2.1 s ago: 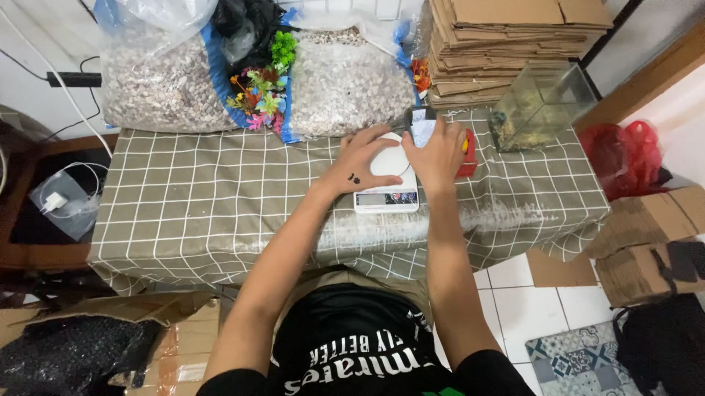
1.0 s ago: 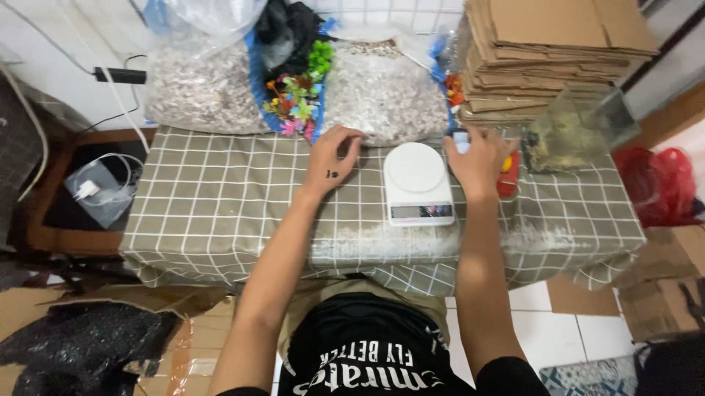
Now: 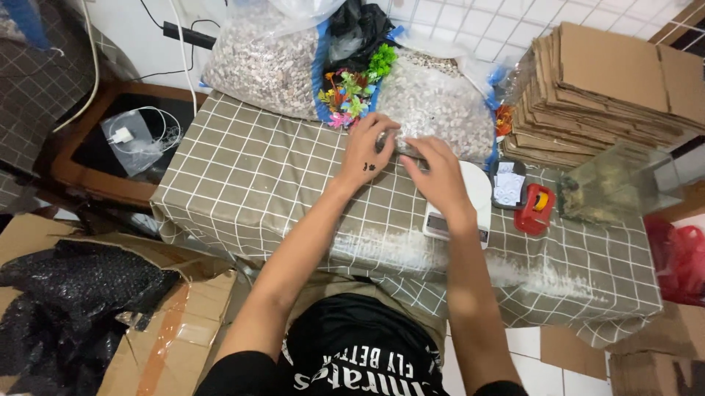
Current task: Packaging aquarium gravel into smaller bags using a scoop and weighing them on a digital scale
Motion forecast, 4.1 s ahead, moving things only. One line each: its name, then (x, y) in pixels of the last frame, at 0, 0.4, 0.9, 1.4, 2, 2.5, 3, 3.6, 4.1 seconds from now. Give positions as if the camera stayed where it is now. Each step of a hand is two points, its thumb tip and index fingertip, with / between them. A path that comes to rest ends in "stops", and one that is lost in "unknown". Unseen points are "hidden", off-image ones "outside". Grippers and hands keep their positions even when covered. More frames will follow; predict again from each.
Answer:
tall clear and blue sack of gravel: (268, 61) (268, 61) (269, 37) (263, 45) (260, 38) (259, 41) (264, 47) stops
red and white pack of plastic bags: hidden hidden hidden hidden hidden hidden outside (342, 43) (280, 103)
crumpled black plastic bag: (355, 31) (355, 31) (347, 31) (344, 25) (340, 1) outside outside (403, 24) (351, 87)
left hand: (392, 135)/(400, 128) (327, 60)/(328, 46) (314, 65)/(316, 38) (325, 29)/outside outside outside outside (307, 57)/(283, 39) (255, 103)/(222, 110)
right hand: (401, 160)/(404, 142) (361, 60)/(368, 34) (352, 44)/(352, 6) (344, 43)/(358, 13) (350, 39)/(352, 13) (356, 26)/(355, 11) outside (406, 65)/(436, 68) (376, 126)/(395, 116)

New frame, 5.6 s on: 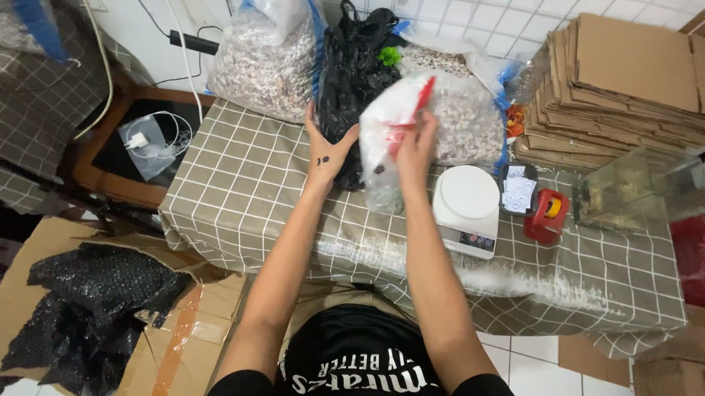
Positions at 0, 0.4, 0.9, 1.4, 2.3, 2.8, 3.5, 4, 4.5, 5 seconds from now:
tall clear and blue sack of gravel: (268, 61) (268, 61) (268, 61) (268, 61) (261, 29) (256, 22) (256, 21) (235, 73) stops
red and white pack of plastic bags: (391, 137) (390, 155) (381, 174) stops
crumpled black plastic bag: (346, 99) (330, 112) (272, 172) (278, 178) (279, 174) (279, 174) (279, 174) (279, 174) (283, 201) (258, 168)
large crumpled black plastic bag: (374, 33) (374, 33) (374, 33) (374, 33) (365, 35) (365, 38) (382, 2) (372, 18) (260, 128) (344, 94)
left hand: (358, 122)/(308, 99) (340, 115)/(322, 113) (271, 166)/(269, 154) (266, 143)/(253, 113) (323, 66)/(323, 55) (316, 61)/(320, 53) (320, 65)/(321, 54) (289, 60)/(288, 31) (275, 173)/(252, 156) (230, 155)/(208, 120)
right hand: (412, 129)/(421, 114) (408, 130)/(422, 113) (364, 102)/(369, 64) (287, 123)/(274, 106) (339, 81)/(338, 45) (348, 59)/(345, 59) (392, 38)/(366, 22) (398, 50)/(382, 18) (299, 150)/(299, 121) (353, 131)/(389, 128)

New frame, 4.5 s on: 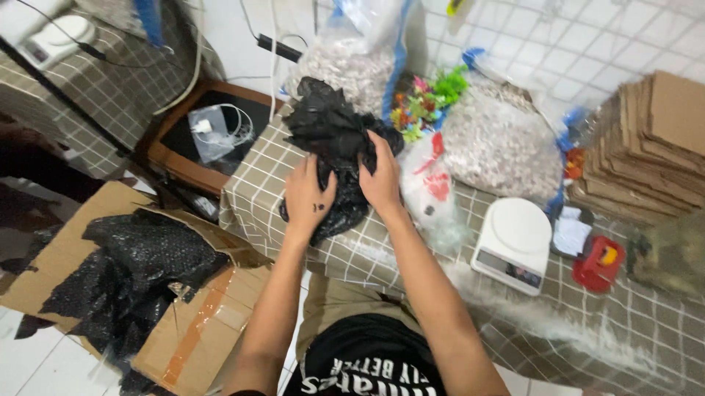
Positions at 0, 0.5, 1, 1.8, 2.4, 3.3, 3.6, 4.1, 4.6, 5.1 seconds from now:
crumpled black plastic bag: (334, 200) (321, 164) (310, 159) (310, 147) (225, 101) (274, 118) (288, 163) (296, 156) (292, 164) (292, 163)
large crumpled black plastic bag: (339, 126) (416, 109) (422, 113) (416, 112) (326, 148) (305, 176) (306, 204) stops
left hand: (335, 172)/(318, 153) (302, 148)/(294, 112) (279, 144)/(284, 112) (312, 164)/(306, 136) (225, 106)/(212, 81) (266, 147)/(246, 113) (299, 177)/(301, 134) (305, 142)/(292, 110) (312, 160)/(313, 147) (289, 155)/(288, 123)
right hand: (362, 155)/(369, 127) (413, 145)/(447, 148) (433, 144)/(466, 145) (422, 136)/(461, 138) (308, 199)/(300, 162) (313, 171)/(334, 129) (330, 174)/(350, 134) (344, 150)/(358, 122) (329, 148)/(333, 117) (336, 148)/(330, 134)

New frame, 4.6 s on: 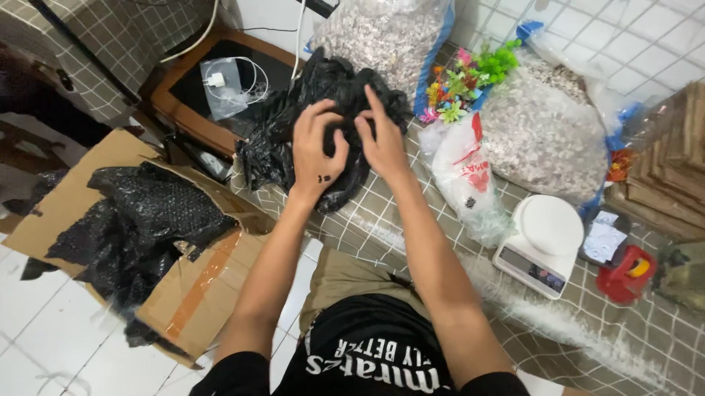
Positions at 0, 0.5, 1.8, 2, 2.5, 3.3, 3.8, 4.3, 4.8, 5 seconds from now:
red and white pack of plastic bags: (470, 179) (470, 179) (470, 179) (470, 179) (470, 179) (476, 191) (443, 180) (437, 195) stops
small black plastic bag: (374, 97) (384, 87) (508, 127) (564, 134) (556, 157) (556, 173) (542, 173) (448, 148) (333, 70) (340, 79)
left hand: (340, 132)/(343, 117) (319, 125)/(320, 88) (375, 130)/(370, 95) (444, 150)/(459, 126) (539, 166)/(538, 133) (454, 175)/(470, 139) (448, 172)/(454, 145) (444, 144)/(445, 101) (347, 110)/(371, 94) (350, 131)/(359, 106)
right hand: (359, 120)/(368, 85) (366, 120)/(361, 104) (508, 135)/(506, 133) (556, 136)/(560, 120) (587, 156)/(599, 129) (582, 171)/(606, 143) (572, 166)/(596, 134) (479, 142)/(472, 113) (418, 145)/(420, 132) (414, 141)/(411, 127)

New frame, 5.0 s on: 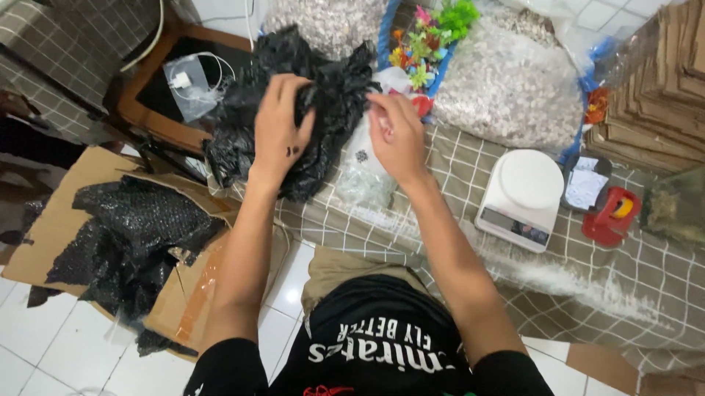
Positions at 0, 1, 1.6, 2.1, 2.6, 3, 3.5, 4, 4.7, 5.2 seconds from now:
red and white pack of plastic bags: (374, 154) (374, 154) (374, 154) (374, 154) (376, 150) (379, 149) (380, 131) (369, 145) stops
small clear plastic bag: (392, 81) (392, 81) (392, 81) (385, 86) (382, 87) (444, 47) (481, 119) (551, 138) (523, 138) (535, 143)
left hand: (307, 114)/(309, 86) (306, 122)/(305, 145) (318, 102)/(314, 87) (372, 115)/(364, 86) (375, 135)/(359, 89) (363, 131)/(344, 80) (389, 162)/(397, 137) (517, 123)/(514, 119) (499, 127)/(495, 128) (499, 128)/(494, 131)
right hand: (372, 114)/(366, 100) (321, 104)/(323, 91) (368, 110)/(357, 100) (392, 85)/(392, 66) (389, 83)/(393, 82) (485, 47)/(485, 41) (515, 108)/(515, 109) (548, 121)/(540, 126) (509, 124)/(514, 118) (519, 124)/(522, 118)

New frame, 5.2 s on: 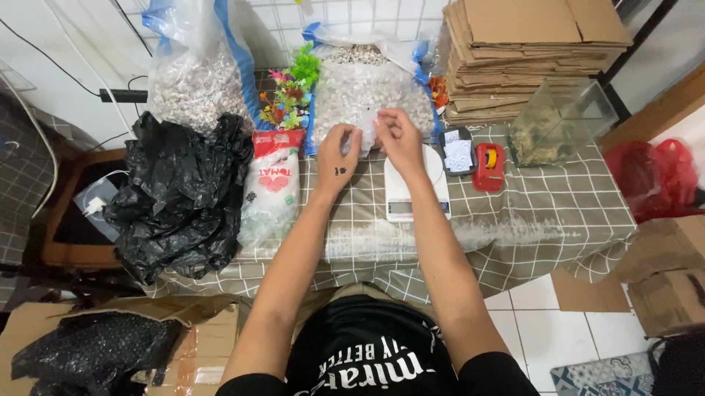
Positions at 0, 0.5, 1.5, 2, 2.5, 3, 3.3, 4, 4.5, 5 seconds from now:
white digital kitchen scale: (415, 185) (415, 185) (415, 185) (415, 185) (404, 184) (356, 189) stops
small clear plastic bag: (366, 130) (370, 131) (353, 127) (352, 134) (361, 130) (354, 124) (357, 108) (361, 124) (351, 122) (361, 124)
left hand: (359, 130)/(358, 134) (357, 126)/(362, 130) (351, 125)/(355, 134) (343, 124)/(346, 113) (337, 121)/(339, 138) (328, 121)/(333, 127) (334, 121)/(323, 106) (355, 125)/(347, 110) (292, 109)/(313, 98) (316, 113)/(303, 105)
right hand: (376, 121)/(378, 116) (376, 126)/(377, 120) (388, 130)/(382, 112) (376, 123)/(376, 121) (395, 149)/(400, 142) (381, 137)/(385, 132) (370, 111)/(396, 86) (382, 121)/(385, 116) (395, 112)/(408, 101) (392, 112)/(411, 98)

